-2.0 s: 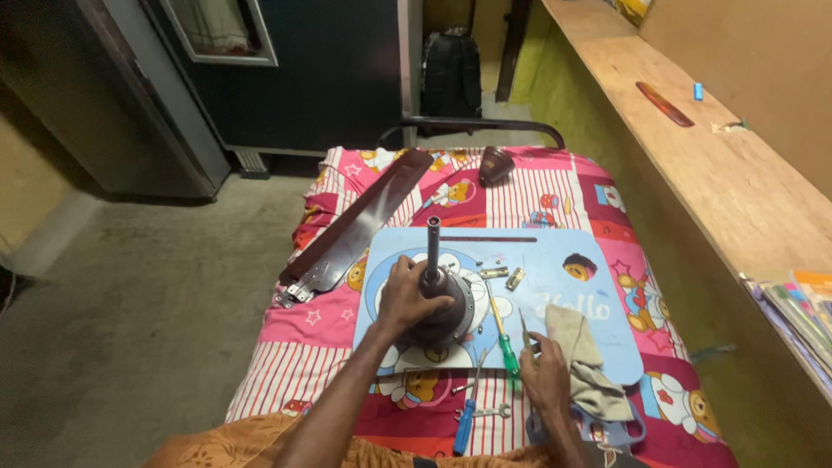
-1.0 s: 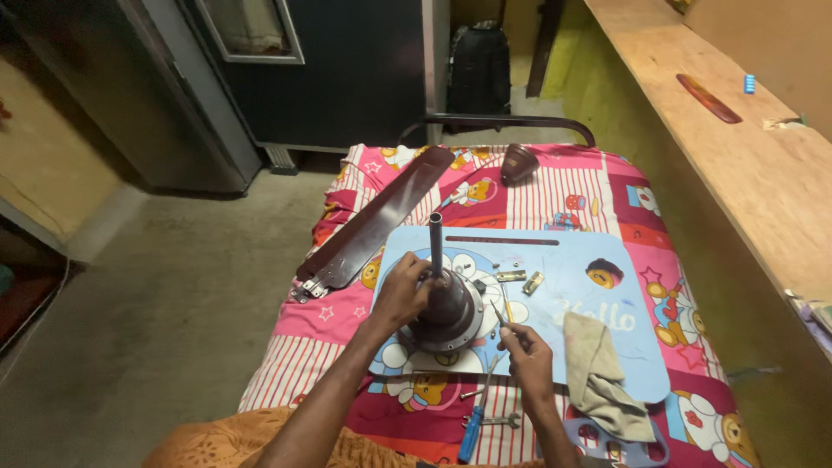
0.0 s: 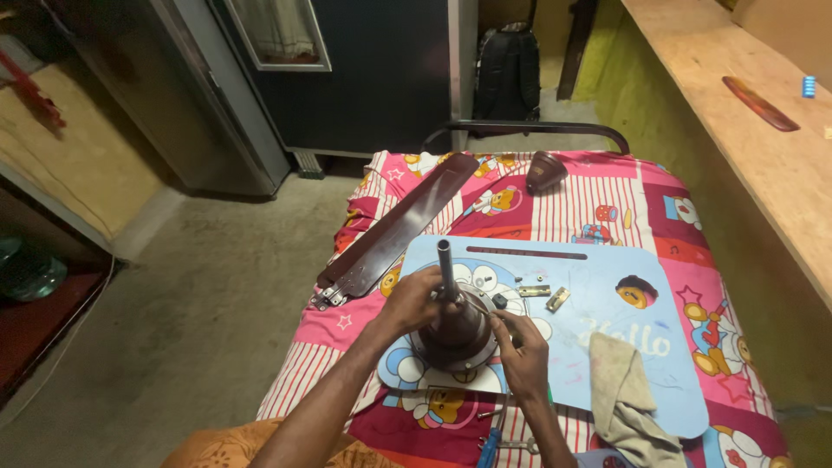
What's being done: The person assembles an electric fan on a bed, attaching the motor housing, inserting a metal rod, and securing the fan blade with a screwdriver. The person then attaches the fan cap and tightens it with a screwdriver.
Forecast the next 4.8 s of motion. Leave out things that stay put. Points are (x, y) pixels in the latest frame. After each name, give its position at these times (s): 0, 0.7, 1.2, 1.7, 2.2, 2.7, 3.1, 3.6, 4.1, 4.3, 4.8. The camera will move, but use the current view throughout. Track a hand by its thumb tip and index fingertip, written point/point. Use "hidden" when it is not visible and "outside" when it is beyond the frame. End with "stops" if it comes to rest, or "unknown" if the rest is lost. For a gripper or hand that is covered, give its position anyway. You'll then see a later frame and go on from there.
small olive-yellow tester screwdriver: (497, 320) (497, 323) (495, 323) (490, 321) (493, 331) (484, 326) (489, 332) (488, 336) (482, 333) (485, 334) (479, 339)
right hand: (493, 322)/(494, 311) (494, 324)/(494, 319) (492, 326)/(493, 320) (491, 323)/(491, 317) (485, 331)/(489, 325) (485, 328)/(484, 335) (482, 332)/(483, 335) (478, 338)/(484, 332) (485, 330)/(477, 339) (478, 337)/(480, 331) (482, 329)/(475, 339)

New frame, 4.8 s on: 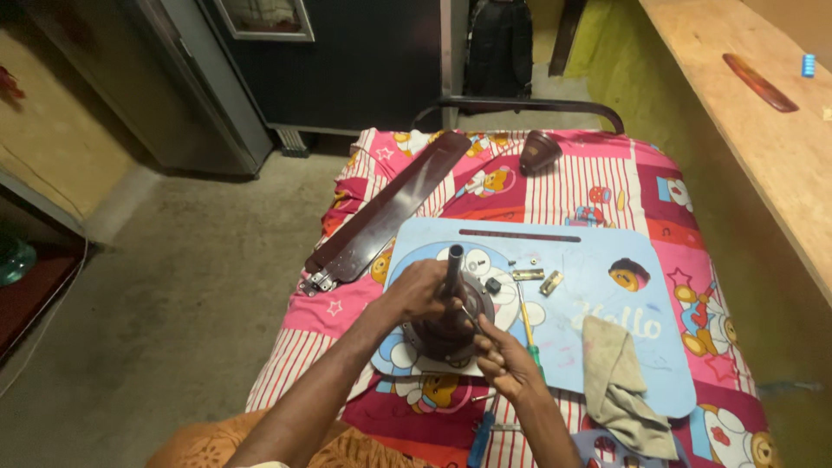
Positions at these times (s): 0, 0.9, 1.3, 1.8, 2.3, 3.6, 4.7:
dark brown fan motor with metal downrod: (443, 322) (444, 324) (449, 323) (446, 327) (446, 326) (448, 330) (459, 306)
small olive-yellow tester screwdriver: (480, 329) (480, 327) (480, 321) (482, 329) (474, 326) (478, 329) (568, 345)
left hand: (456, 309)/(458, 297) (447, 316)/(456, 300) (450, 311)/(460, 298) (451, 313)/(463, 303) (450, 311)/(461, 300) (452, 314)/(468, 295) (464, 348)/(421, 286)
right hand: (483, 319)/(476, 329) (475, 326)/(473, 317) (485, 320)/(472, 321) (471, 329)/(475, 320) (476, 324)/(468, 328) (481, 322)/(474, 331) (562, 367)/(558, 352)

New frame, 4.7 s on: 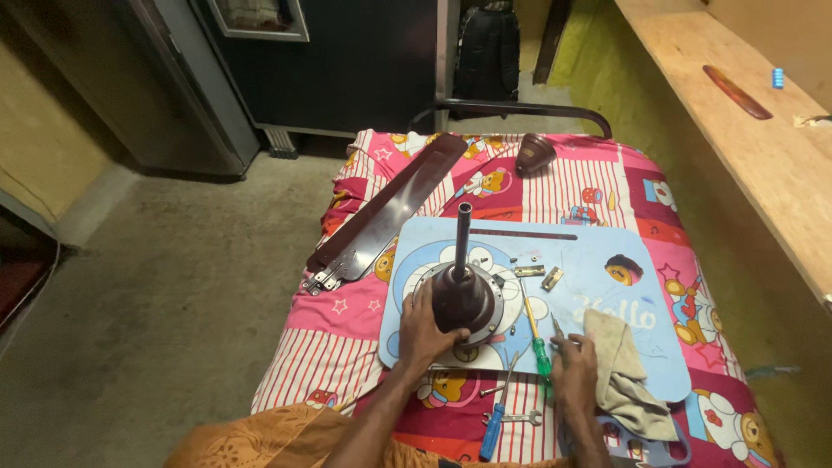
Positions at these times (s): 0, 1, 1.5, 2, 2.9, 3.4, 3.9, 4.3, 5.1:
dark brown fan motor with metal downrod: (462, 296) (466, 282) (454, 247) (462, 262) (456, 276) (453, 275) stops
dark brown cone-shaped fan cap: (534, 155) (534, 155) (534, 155) (522, 164) (499, 160) (481, 169) (487, 175) (453, 181) (451, 214)
left hand: (468, 336)/(425, 277) (428, 313)/(402, 260) (462, 263)/(437, 218) (466, 272)/(447, 230) (466, 213)/(464, 178) (471, 211)/(475, 198) (479, 214)/(472, 196) (458, 216)/(434, 215) (447, 248)/(431, 212)
right hand: (558, 352)/(554, 338) (539, 257)/(546, 239) (513, 189)/(528, 159) (519, 163)/(536, 144) (508, 193)/(508, 178) (484, 198)/(481, 186) (511, 189)/(480, 176) (457, 215)/(443, 161) (469, 232)/(450, 229)

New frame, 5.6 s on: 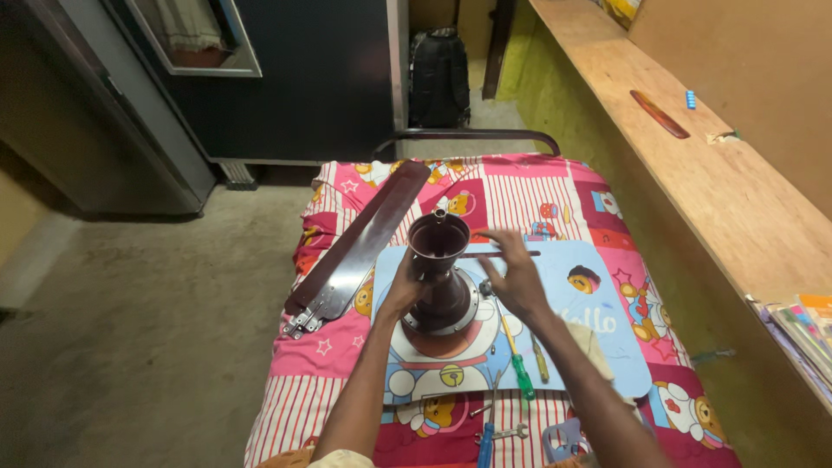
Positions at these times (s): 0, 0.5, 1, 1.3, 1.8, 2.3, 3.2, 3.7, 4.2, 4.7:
dark brown fan motor with metal downrod: (441, 299) (442, 307) (445, 302) (447, 308) (446, 349) (445, 355) stops
small olive-yellow tester screwdriver: (539, 359) (539, 359) (551, 355) (542, 348) (515, 361) (508, 371) (518, 377) (524, 382) stops
dark brown cone-shaped fan cap: (438, 242) (441, 253) (443, 247) (444, 253) (440, 277) (438, 280) (436, 289) stops
left hand: (444, 277)/(431, 236) (442, 277)/(435, 254) (443, 270)/(436, 253) (442, 276)/(437, 265) (442, 308)/(443, 303) (446, 317)/(445, 297) (448, 320)/(445, 301) stops
right hand: (482, 263)/(486, 241) (521, 357)/(528, 346) (544, 358)/(547, 353) (540, 348)/(535, 340) (487, 340)/(484, 329) (481, 338)/(479, 325) (481, 341)/(479, 329) stops

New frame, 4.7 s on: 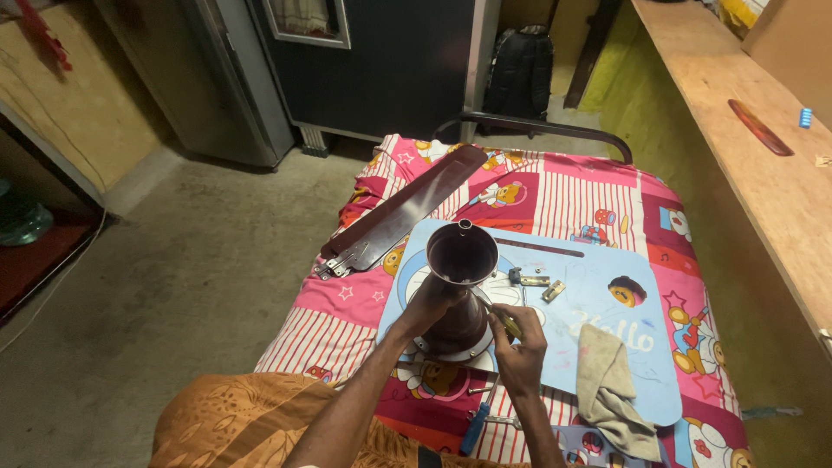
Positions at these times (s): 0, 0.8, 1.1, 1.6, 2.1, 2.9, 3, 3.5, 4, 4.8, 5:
small olive-yellow tester screwdriver: (503, 320) (498, 322) (488, 313) (494, 320) (489, 314) (492, 325) (493, 324) (493, 322) (497, 329) (498, 337) (550, 348)
dark brown cone-shaped fan cap: (462, 257) (464, 267) (464, 262) (471, 262) (469, 264) (472, 265) (472, 265) (472, 265) (472, 268) (464, 263) (440, 255)
left hand: (463, 292)/(464, 278) (464, 299)/(467, 284) (464, 301)/(468, 285) (466, 298)/(469, 281) (466, 301)/(469, 288) (467, 306)/(472, 289) (466, 305)/(473, 287) (468, 306)/(473, 285) (469, 306)/(473, 291) (462, 303)/(466, 290) (446, 310)/(446, 280)
right hand: (491, 317)/(494, 306) (490, 317)/(495, 307) (490, 315)/(495, 309) (486, 318)/(491, 310) (490, 315)/(486, 318) (481, 322)/(483, 320) (481, 324)/(486, 318) (483, 321)/(487, 314) (482, 321)/(486, 314) (508, 319)/(490, 329) (550, 333)/(536, 333)

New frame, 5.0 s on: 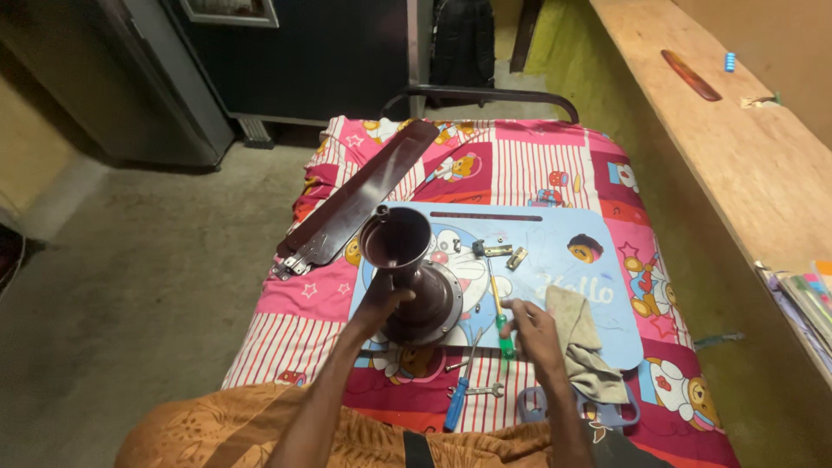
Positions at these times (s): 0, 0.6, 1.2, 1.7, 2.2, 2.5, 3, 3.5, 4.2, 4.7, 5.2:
small olive-yellow tester screwdriver: (516, 319) (511, 333) (528, 305) (522, 257) (433, 314) (424, 313) (431, 221) (438, 208) (438, 203) (437, 218) (416, 231)
small metal clamp bracket: (516, 259) (516, 259) (516, 259) (507, 256) (372, 300) (356, 310) (315, 263) (324, 224) (372, 207) (371, 214) (382, 242)
left hand: (411, 294)/(409, 264) (410, 386)/(421, 369) (369, 324)/(377, 305) (333, 261)/(345, 251) (392, 292)/(418, 297) (371, 296)/(393, 307) (333, 272)/(353, 273) (363, 234)/(371, 237) (396, 221)/(402, 220) (379, 218)/(403, 211) (383, 221)/(393, 224)
right hand: (515, 304)/(502, 306) (498, 326)/(495, 326) (513, 302)/(518, 299) (506, 255)/(514, 256) (409, 315)/(400, 297) (396, 319)/(389, 307) (401, 223)/(411, 208) (423, 216)/(418, 198) (420, 222)/(414, 201) (412, 228)/(414, 220) (408, 251)/(404, 222)

